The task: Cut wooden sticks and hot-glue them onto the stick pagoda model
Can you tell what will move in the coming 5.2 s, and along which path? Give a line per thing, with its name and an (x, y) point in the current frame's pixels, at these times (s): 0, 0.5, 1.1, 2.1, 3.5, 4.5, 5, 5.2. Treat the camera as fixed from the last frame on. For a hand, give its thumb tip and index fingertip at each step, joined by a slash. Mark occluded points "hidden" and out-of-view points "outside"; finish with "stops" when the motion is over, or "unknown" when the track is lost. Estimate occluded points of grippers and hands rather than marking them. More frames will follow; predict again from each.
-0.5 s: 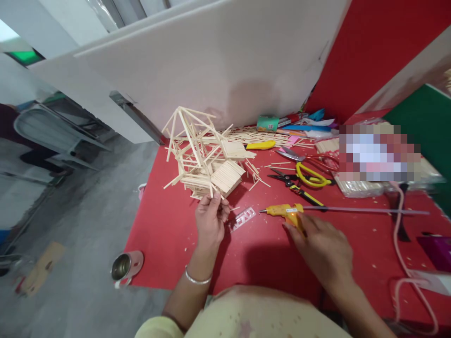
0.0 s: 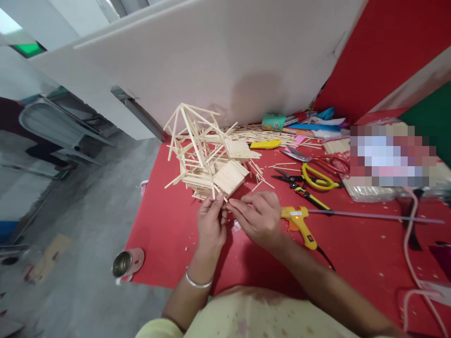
left hand: (225, 195)/(221, 201) (223, 193)/(221, 201) (223, 191)/(221, 199) (224, 191)/(221, 198) (216, 196)/(213, 178) (215, 196)/(217, 183) stops
right hand: (234, 206)/(230, 199) (233, 203)/(229, 198) (232, 201)/(228, 196) (232, 199)/(230, 191) (227, 197)/(228, 186) stops

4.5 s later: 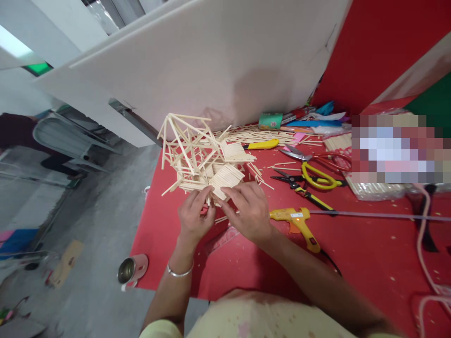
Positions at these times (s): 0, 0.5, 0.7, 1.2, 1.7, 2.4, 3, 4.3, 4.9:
left hand: (211, 202)/(212, 188) (211, 202)/(212, 189) (211, 201)/(212, 189) (210, 201)/(210, 188) (208, 202)/(210, 188) (207, 202)/(210, 188) (207, 203)/(209, 188) (216, 224)/(217, 227) (220, 229)/(221, 231)
right hand: (223, 202)/(223, 190) (223, 201)/(223, 190) (223, 201)/(223, 190) (223, 202)/(222, 190) (223, 202)/(223, 191) (223, 201)/(223, 190) (223, 202)/(223, 191) (239, 238)/(242, 240) (236, 237)/(234, 233)

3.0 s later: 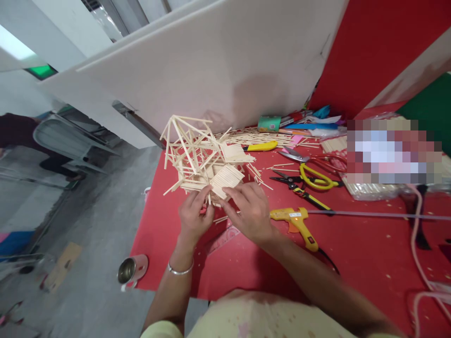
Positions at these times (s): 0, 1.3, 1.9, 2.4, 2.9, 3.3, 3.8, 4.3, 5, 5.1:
short wooden stick: hidden hidden hidden (244, 234) (223, 216) (217, 201) (216, 196) (216, 196) (232, 218) (241, 220)
left hand: (208, 202)/(211, 187) (216, 223)/(217, 227) (221, 228)/(221, 230) (248, 234)/(247, 237) (228, 219)/(229, 229) (215, 208)/(213, 208) (216, 201)/(214, 206) (218, 199)/(215, 205) (234, 221)/(235, 220) (245, 224)/(243, 222)
right hand: (224, 201)/(224, 190) (239, 236)/(242, 239) (236, 236)/(234, 232) (246, 227)/(240, 221) (238, 228)/(232, 222) (228, 210)/(226, 208) (226, 205)/(223, 201) (226, 204)/(225, 198) (244, 229)/(240, 227) (253, 236)/(248, 232)

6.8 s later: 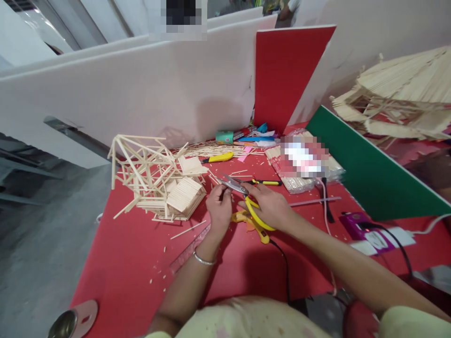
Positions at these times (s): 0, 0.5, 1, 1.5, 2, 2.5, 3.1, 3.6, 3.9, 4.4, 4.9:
yellow-handled scissors: (250, 202) (249, 197) (253, 191) (250, 197) (248, 198) (248, 198) (248, 198) (254, 179) (252, 178) (250, 187) (251, 189)
short wooden stick: (226, 189) (226, 187) (226, 185) (223, 186) (224, 186) (224, 186) (224, 187) (228, 187) (227, 192) (215, 210) (210, 220)
left hand: (228, 190)/(233, 190) (230, 186)/(233, 185) (228, 183)/(229, 180) (227, 186)/(231, 184) (227, 187)/(231, 186) (228, 187)/(231, 185) (229, 187)/(232, 186) (231, 184)/(228, 184) (228, 189)/(225, 190) (218, 211)/(217, 211) (214, 221)/(211, 222)
right hand: (242, 202)/(243, 184) (241, 196)/(245, 187) (244, 191)/(249, 179) (242, 198)/(247, 180) (240, 198)/(244, 182) (239, 200)/(244, 181) (239, 199)/(244, 185) (253, 181)/(259, 170) (251, 181)/(253, 178) (225, 216)/(218, 212) (254, 198)/(251, 188)

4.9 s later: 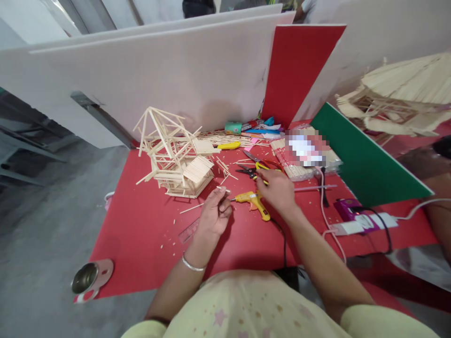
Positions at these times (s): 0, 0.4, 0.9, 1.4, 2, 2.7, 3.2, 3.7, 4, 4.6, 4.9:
yellow hot glue gun: (253, 201) (253, 201) (253, 201) (253, 201) (253, 201) (253, 201) (253, 201) (253, 201) (252, 199) (250, 196) (244, 198)
yellow-handled scissors: (260, 168) (260, 164) (253, 187) (257, 184) (264, 182) (259, 186) (261, 166) (254, 158) stops
short wooden stick: (223, 190) (228, 182) (227, 175) (233, 168) (241, 167) (236, 166) (241, 168) (224, 183) (217, 187) (197, 190) (194, 188)
left hand: (227, 190)/(223, 193) (231, 183)/(225, 183) (235, 175)/(228, 178) (241, 170)/(232, 172) (241, 166)/(239, 169) (243, 167)/(236, 171) (241, 168)/(237, 170) (225, 179)/(224, 183) (224, 188)/(220, 186) (201, 192)/(199, 192) (196, 189)/(194, 192)
right hand: (260, 179)/(258, 171) (262, 170)/(264, 159) (246, 193)/(247, 178) (251, 187)/(251, 172) (254, 182)/(259, 171) (250, 187)/(252, 179) (260, 166)/(262, 156) (257, 169)/(257, 168) (257, 207)/(263, 199) (257, 206)/(257, 200) (249, 203)/(249, 197)

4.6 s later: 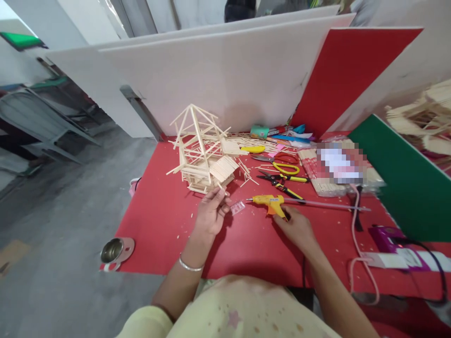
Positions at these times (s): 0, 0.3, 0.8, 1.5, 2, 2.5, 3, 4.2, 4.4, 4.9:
yellow hot glue gun: (272, 204) (268, 204) (273, 198) (273, 198) (273, 198) (273, 198) (273, 198) (243, 158) (242, 158) (268, 166)
short wooden stick: (222, 189) (219, 186) (217, 181) (216, 177) (216, 176) (215, 177) (224, 195) (219, 187) (219, 186) (221, 193)
left hand: (226, 191)/(223, 191) (223, 188)/(218, 191) (221, 183)/(217, 191) (219, 178)/(215, 184) (219, 177)/(215, 183) (219, 178)/(214, 183) (227, 195)/(225, 199) (221, 191)/(221, 194) (220, 189)/(220, 193) (223, 195)/(223, 200)
right hand: (277, 215)/(278, 209) (272, 210)/(271, 204) (228, 192)/(222, 186) (224, 186)/(221, 182) (224, 184)/(222, 179) (224, 185)/(222, 182) (264, 214)/(264, 206) (243, 171)/(253, 159) (242, 168)/(251, 156) (260, 177)/(276, 178)

